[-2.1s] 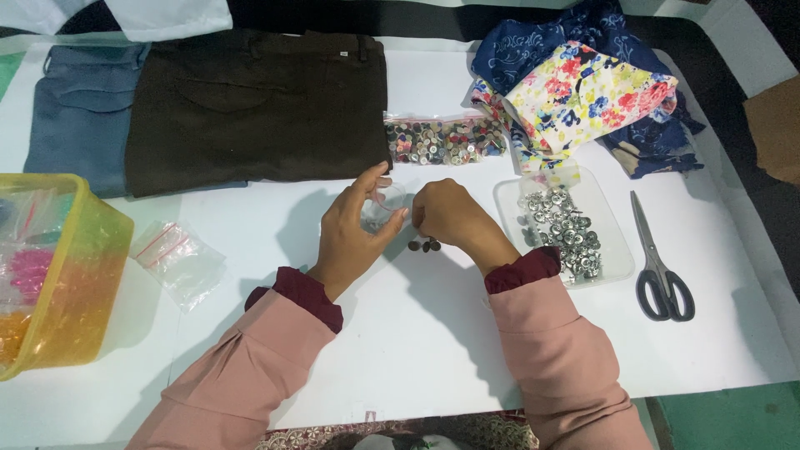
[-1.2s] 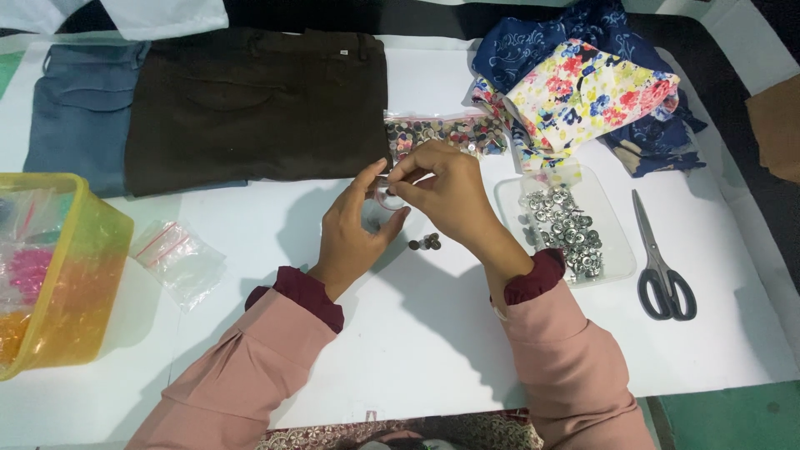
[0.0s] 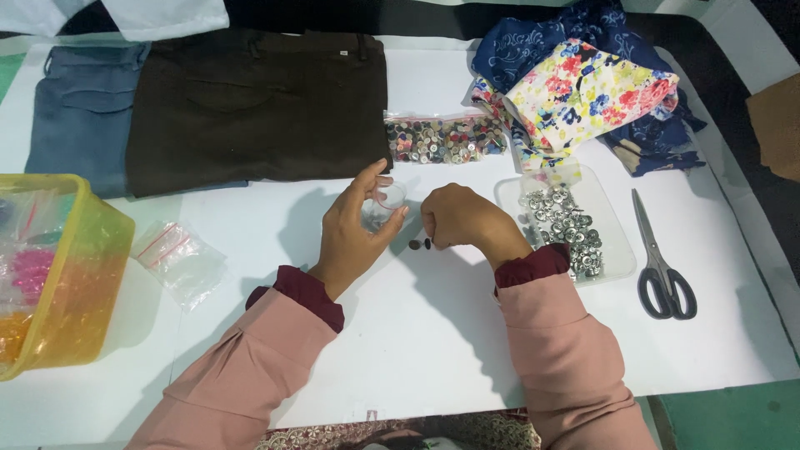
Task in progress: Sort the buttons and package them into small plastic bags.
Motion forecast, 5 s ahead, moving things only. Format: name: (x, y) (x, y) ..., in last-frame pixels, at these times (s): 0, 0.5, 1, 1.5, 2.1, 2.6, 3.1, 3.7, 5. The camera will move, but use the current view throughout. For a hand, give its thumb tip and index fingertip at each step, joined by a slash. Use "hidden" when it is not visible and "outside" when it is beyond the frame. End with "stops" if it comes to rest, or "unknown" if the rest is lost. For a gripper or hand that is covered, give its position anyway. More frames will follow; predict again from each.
small clear zip bag: (384, 206) (385, 208) (382, 209) (382, 209) (383, 206) (384, 207) (383, 208) (378, 207) (331, 216)
pair of dark round buttons: (435, 241) (416, 174) (386, 187) (392, 190) hidden hidden hidden hidden hidden
pair of dark round buttons: (420, 244) (420, 244) (420, 244) (420, 244) (416, 246) (415, 224) (391, 180) hidden hidden
left hand: (403, 210)/(383, 164) (402, 212)/(383, 166) (403, 213)/(384, 166) (402, 212)/(383, 167) (401, 209)/(383, 166) (400, 209)/(380, 166) (401, 212)/(382, 167) (393, 207)/(379, 164) (340, 234)/(314, 196)
right hand: (443, 243)/(432, 234) (417, 182)/(419, 166) (395, 192)/(391, 180) (403, 186)/(397, 179) (424, 252)/(412, 229) (428, 232)/(414, 223) (398, 182)/(397, 168) (415, 200)/(391, 186) (337, 220)/(336, 210)

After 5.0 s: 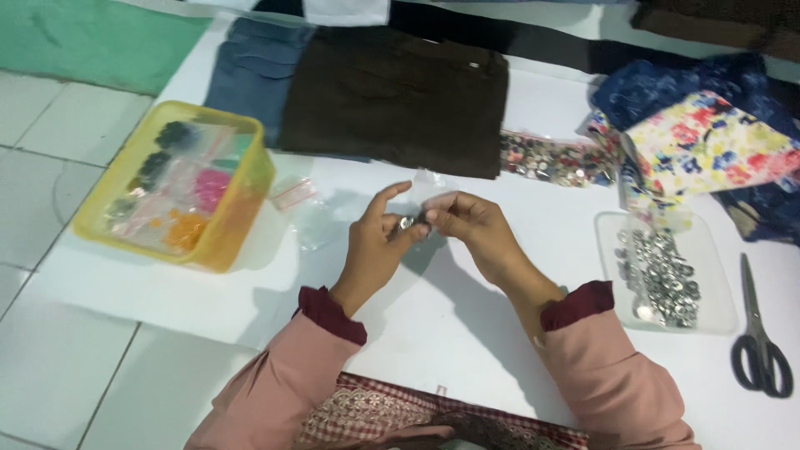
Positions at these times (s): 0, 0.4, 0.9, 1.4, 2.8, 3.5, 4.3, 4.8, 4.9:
small clear zip bag: (418, 210) (313, 253) (98, 238) (111, 243) hidden hidden hidden hidden hidden
dark metal button: hidden hidden hidden hidden hidden hidden (654, 274) (648, 260) (625, 250)
dark metal button: hidden hidden hidden hidden hidden hidden (679, 270) (681, 265) (662, 261)
left hand: (421, 228)/(406, 188) (333, 264)/(308, 223) (84, 240)/(83, 235) (106, 252)/(113, 254) (627, 298)/(627, 301) (620, 286)/(624, 289) (646, 278)/(658, 278) (637, 261)/(655, 258) (619, 251)/(631, 249)
right hand: (423, 215)/(423, 205) (321, 231)/(313, 216) (149, 228)/(108, 243) (128, 271)/(159, 285) (663, 308)/(652, 285) (662, 285)/(660, 270) (681, 280)/(675, 266) (682, 275)/(680, 263) (663, 268)/(663, 255)

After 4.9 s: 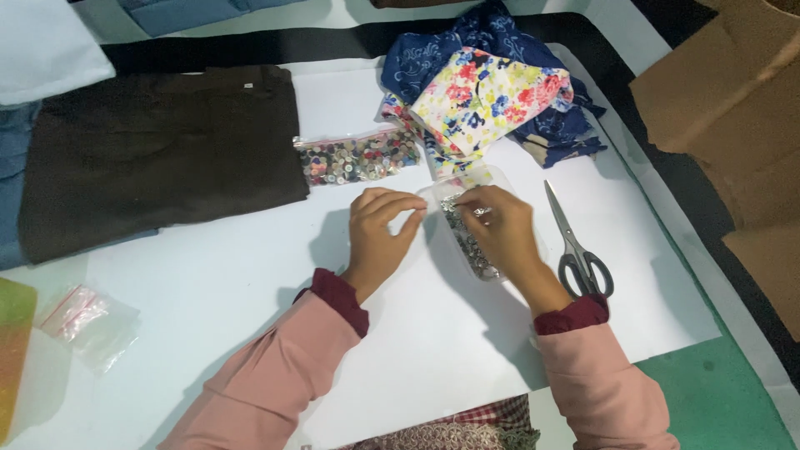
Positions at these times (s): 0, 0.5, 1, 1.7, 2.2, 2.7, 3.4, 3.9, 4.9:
dark metal button: (425, 207) (331, 222) (328, 230) (332, 218) stops
dark metal button: (458, 205) (335, 221) (335, 227) (340, 216) stops
dark metal button: hidden hidden hidden hidden hidden hidden hidden (466, 178) (336, 215)
dark metal button: hidden hidden hidden hidden hidden hidden hidden (475, 154) (347, 214)
left hand: (422, 211)/(426, 206) (326, 226)/(330, 216) (315, 228)/(324, 214) (459, 201)/(470, 208) (458, 210)/(462, 220) (454, 212)/(460, 214) (466, 195)/(475, 188) (456, 175)/(468, 173) (329, 224)/(332, 207)
right hand: (464, 210)/(458, 199) (348, 216)/(339, 214) (350, 219)/(341, 211) (493, 209)/(485, 201) (513, 211)/(499, 205) (504, 211)/(493, 203) (495, 196)/(492, 191) (481, 156)/(481, 149) (358, 213)/(349, 208)

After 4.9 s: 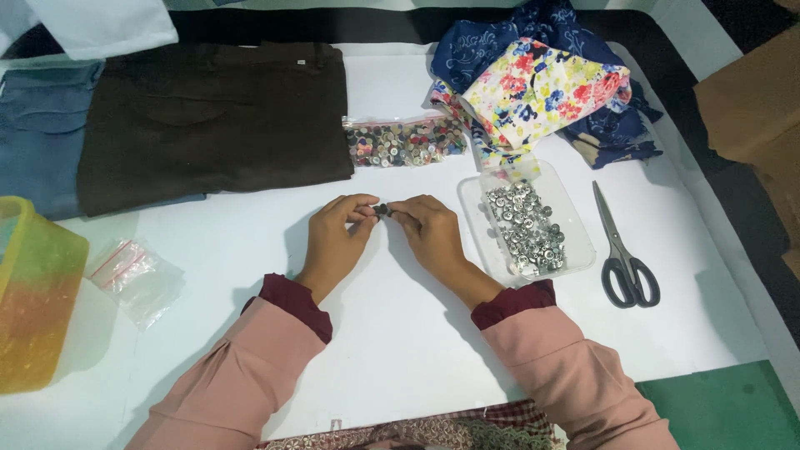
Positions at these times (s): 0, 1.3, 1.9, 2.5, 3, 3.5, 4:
dark metal button: hidden hidden hidden (499, 180) (409, 207) (380, 230) (385, 229)
dark metal button: hidden hidden hidden (507, 179) (460, 180) (396, 222) (395, 228)
left hand: (371, 219)/(375, 203) (488, 218)/(493, 216) (483, 216)/(487, 226) (488, 193)/(500, 185) (406, 212)/(407, 198) (378, 239)/(379, 221) (384, 239)/(392, 216)
right hand: (399, 211)/(391, 206) (545, 201)/(534, 189) (497, 200)/(494, 193) (502, 185)/(510, 178) (458, 190)/(459, 171) (407, 225)/(400, 217) (408, 227)/(401, 222)

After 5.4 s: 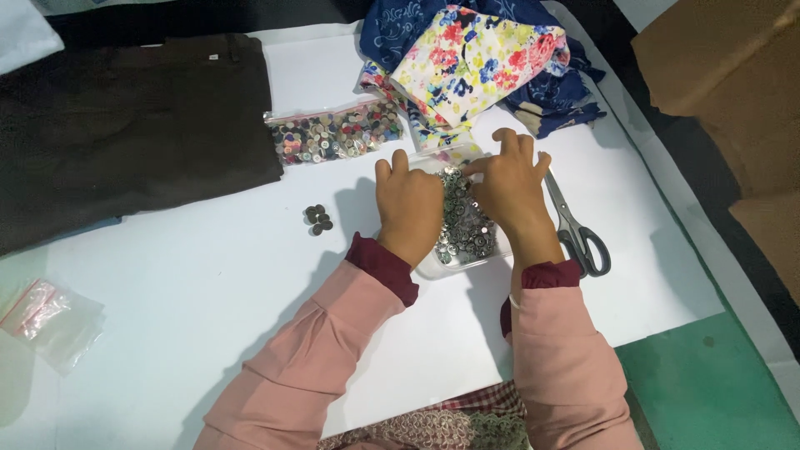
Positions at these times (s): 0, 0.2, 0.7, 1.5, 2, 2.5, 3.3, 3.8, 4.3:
dark metal button: hidden hidden hidden hidden (427, 167) (310, 222) (321, 234) (314, 246) (314, 246)
dark metal button: hidden hidden hidden hidden (470, 172) (353, 204) (333, 230) (328, 240) (328, 240)
left hand: (418, 199)/(425, 211) (422, 199)/(427, 213) (427, 189)/(433, 185) (441, 185)/(445, 181) (421, 173)/(430, 165) (304, 224)/(313, 221) (317, 237)/(320, 225) (279, 238)/(270, 220) (68, 311)/(31, 293)
right hand: (480, 190)/(471, 178) (479, 192)/(473, 181) (474, 179)/(471, 178) (483, 193)/(479, 185) (480, 172)/(477, 168) (371, 193)/(371, 202) (349, 223)/(349, 225) (351, 213)/(352, 214) (249, 318)/(243, 314)

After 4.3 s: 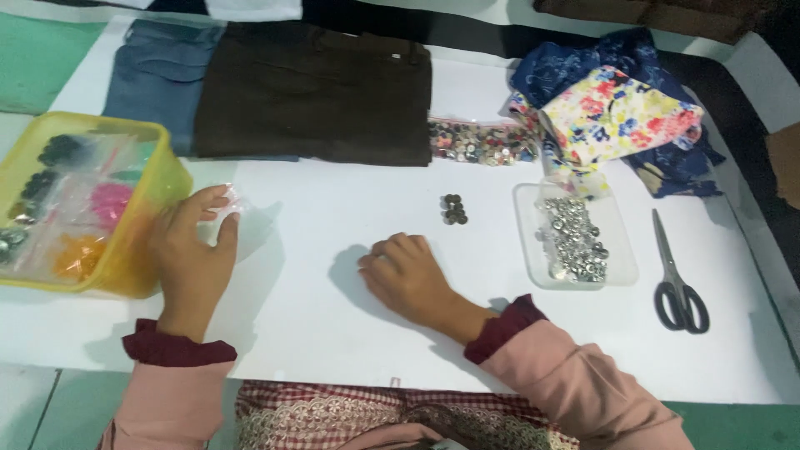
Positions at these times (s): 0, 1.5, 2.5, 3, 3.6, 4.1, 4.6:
small clear zip bag: hidden (241, 223) (421, 160) (436, 193) (440, 195) (439, 202) (434, 210)
left hand: (234, 217)/(225, 192) (221, 239)/(210, 203) (423, 160)/(420, 156) (425, 192)/(430, 190) (430, 191)/(437, 196) (424, 194)/(443, 199) (442, 226)/(454, 179)
right hand: (368, 270)/(366, 265) (274, 215)/(264, 203) (492, 177)/(513, 143) (444, 196)/(445, 189) (442, 197)/(444, 190) (428, 208)/(428, 202) (443, 210)/(440, 199)

